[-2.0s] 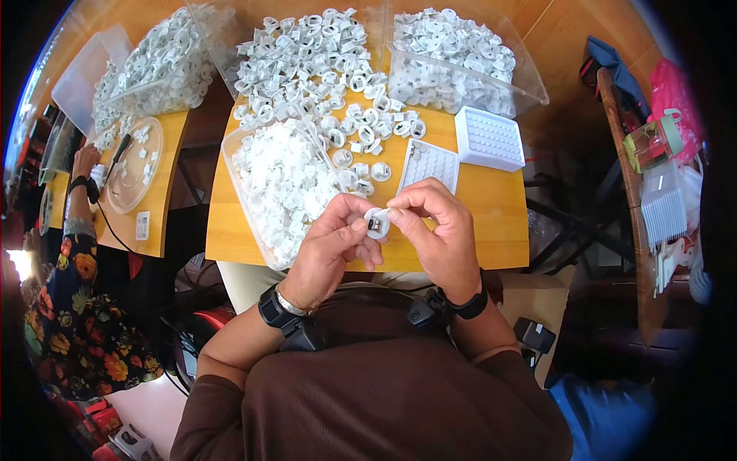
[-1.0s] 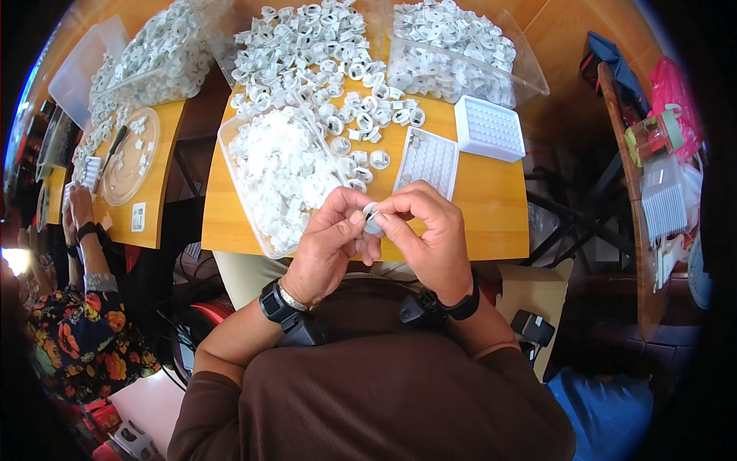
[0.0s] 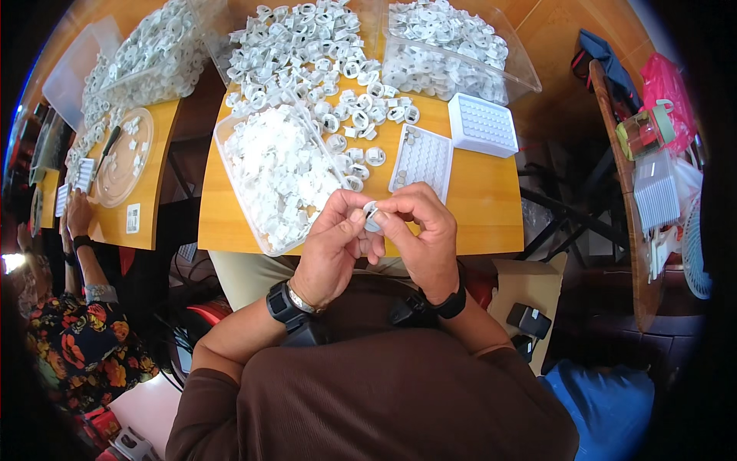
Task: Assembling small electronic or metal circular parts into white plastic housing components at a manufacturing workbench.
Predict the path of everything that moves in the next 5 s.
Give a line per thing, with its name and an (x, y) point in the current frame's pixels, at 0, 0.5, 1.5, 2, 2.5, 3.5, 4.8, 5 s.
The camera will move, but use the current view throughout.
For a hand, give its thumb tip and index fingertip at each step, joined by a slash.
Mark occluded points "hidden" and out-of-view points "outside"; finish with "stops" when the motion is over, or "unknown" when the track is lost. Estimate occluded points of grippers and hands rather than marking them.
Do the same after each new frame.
round white plastic housing with button cells: (372, 216) (370, 212) (268, 194) (249, 200) (286, 223) (333, 208) (347, 212) (349, 212)
left hand: (358, 209)/(370, 207) (355, 209)/(368, 205) (244, 195)/(272, 177) (225, 203)/(251, 182) (257, 220)/(292, 204) (311, 204)/(335, 199) (327, 206)/(349, 204) (328, 208)/(350, 204)
right hand: (385, 215)/(383, 206) (383, 227)/(380, 205) (389, 183)/(389, 167) (315, 186)/(313, 171) (311, 180)/(314, 179) (376, 232)/(345, 212) (367, 207)/(362, 201) (364, 206)/(362, 205)

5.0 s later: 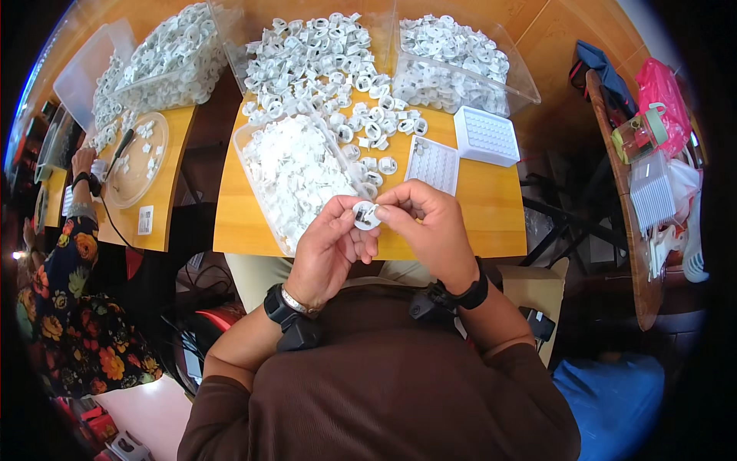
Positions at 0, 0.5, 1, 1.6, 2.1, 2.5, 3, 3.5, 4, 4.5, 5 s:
round white plastic housing with button cells: (365, 216) (370, 222) (371, 222) (374, 225) (378, 224) (380, 225) (380, 224) (383, 222) (383, 225) (381, 227) (391, 225)
small white plastic cover: (373, 212) (371, 224) (371, 226) (375, 230) (378, 229) (380, 230) (381, 228) (383, 229) (385, 229) (383, 233) (391, 227)
left hand: (346, 211)/(366, 208) (352, 216)/(370, 212) (355, 217)/(371, 213) (359, 218)/(376, 215) (363, 218)/(380, 216) (366, 220)/(381, 217) (365, 219)/(378, 216) (368, 216)/(381, 213) (366, 219)/(386, 215) (365, 222)/(382, 218) (377, 222)/(391, 210)
right hand: (381, 209)/(379, 208) (382, 217)/(384, 215) (383, 219)/(384, 219) (386, 222)/(388, 221) (387, 223)/(391, 220) (389, 224)/(395, 221) (390, 224)/(396, 221) (392, 228)/(395, 227) (399, 225)/(404, 224) (394, 227)/(398, 225) (397, 223)/(401, 213)

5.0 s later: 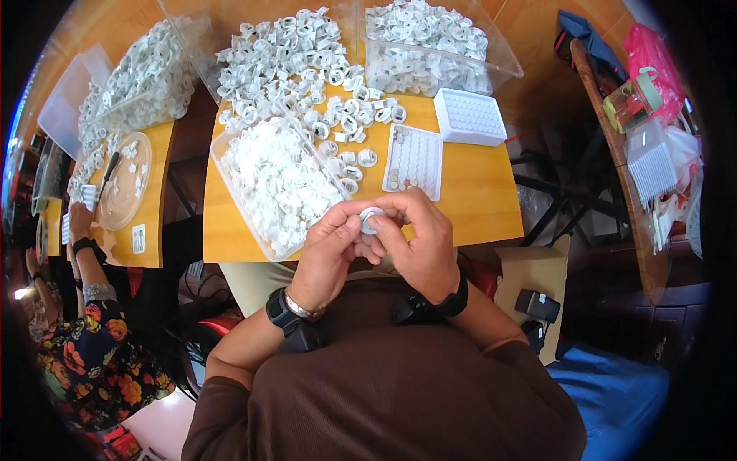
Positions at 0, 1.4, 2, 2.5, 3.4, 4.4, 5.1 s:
right hand: (376, 218)/(379, 207) (375, 225)/(378, 207) (372, 222)/(379, 216) (373, 225)/(381, 223) (379, 226)/(377, 208) (376, 226)/(377, 208) (375, 228)/(387, 223)

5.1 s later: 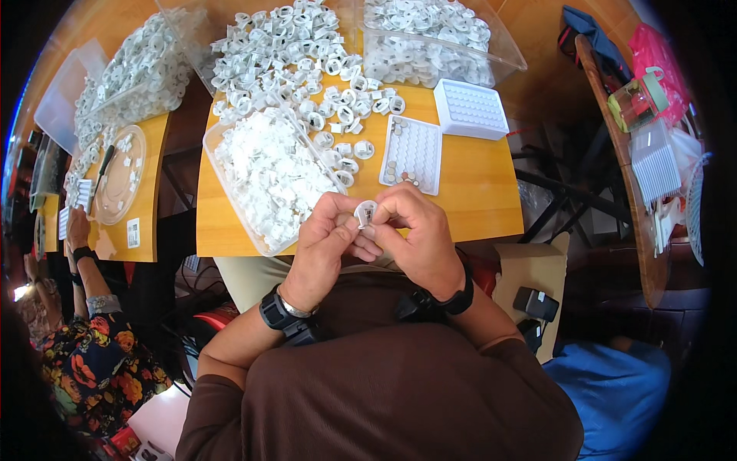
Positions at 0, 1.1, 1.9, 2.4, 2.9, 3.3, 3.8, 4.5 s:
small white plastic cover: (370, 216) (378, 196) (366, 208) (365, 216) (373, 212) (373, 211) (364, 220) (371, 210)
right hand: (372, 223)/(384, 219) (388, 200)/(385, 191) (378, 207)/(381, 201) (379, 212)/(381, 210) (383, 211)/(386, 206) (382, 209)/(374, 196) (371, 213)/(371, 199) (377, 209)/(372, 198)

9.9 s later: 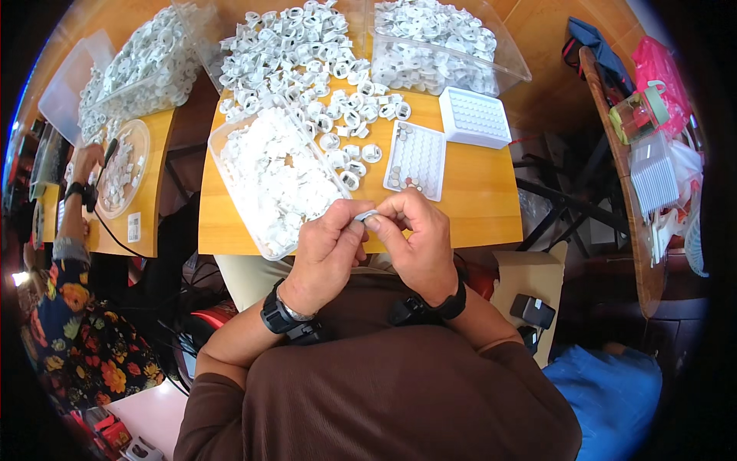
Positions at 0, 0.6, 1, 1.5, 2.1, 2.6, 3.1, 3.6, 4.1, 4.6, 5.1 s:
empty round white plastic housing: hidden hidden hidden hidden hidden hidden hidden hidden (366, 122) (339, 196) (314, 196)
left hand: (359, 225)/(371, 209) (355, 213)/(364, 209) (357, 215)/(368, 212) (359, 220)/(370, 200) (355, 221)/(369, 195) (357, 226)/(370, 199) (307, 218)/(312, 171) (286, 214)/(295, 182) (312, 204)/(324, 175) (320, 194)/(341, 184) (292, 194)/(311, 188)
right hand: (373, 218)/(384, 215) (372, 220)/(376, 211) (375, 218)/(380, 215) (373, 206)/(378, 206) (374, 204)/(379, 204) (372, 212)/(375, 206) outside (371, 126)/(372, 126) (379, 122)/(376, 114) (358, 191)/(355, 186) (418, 176)/(417, 174)

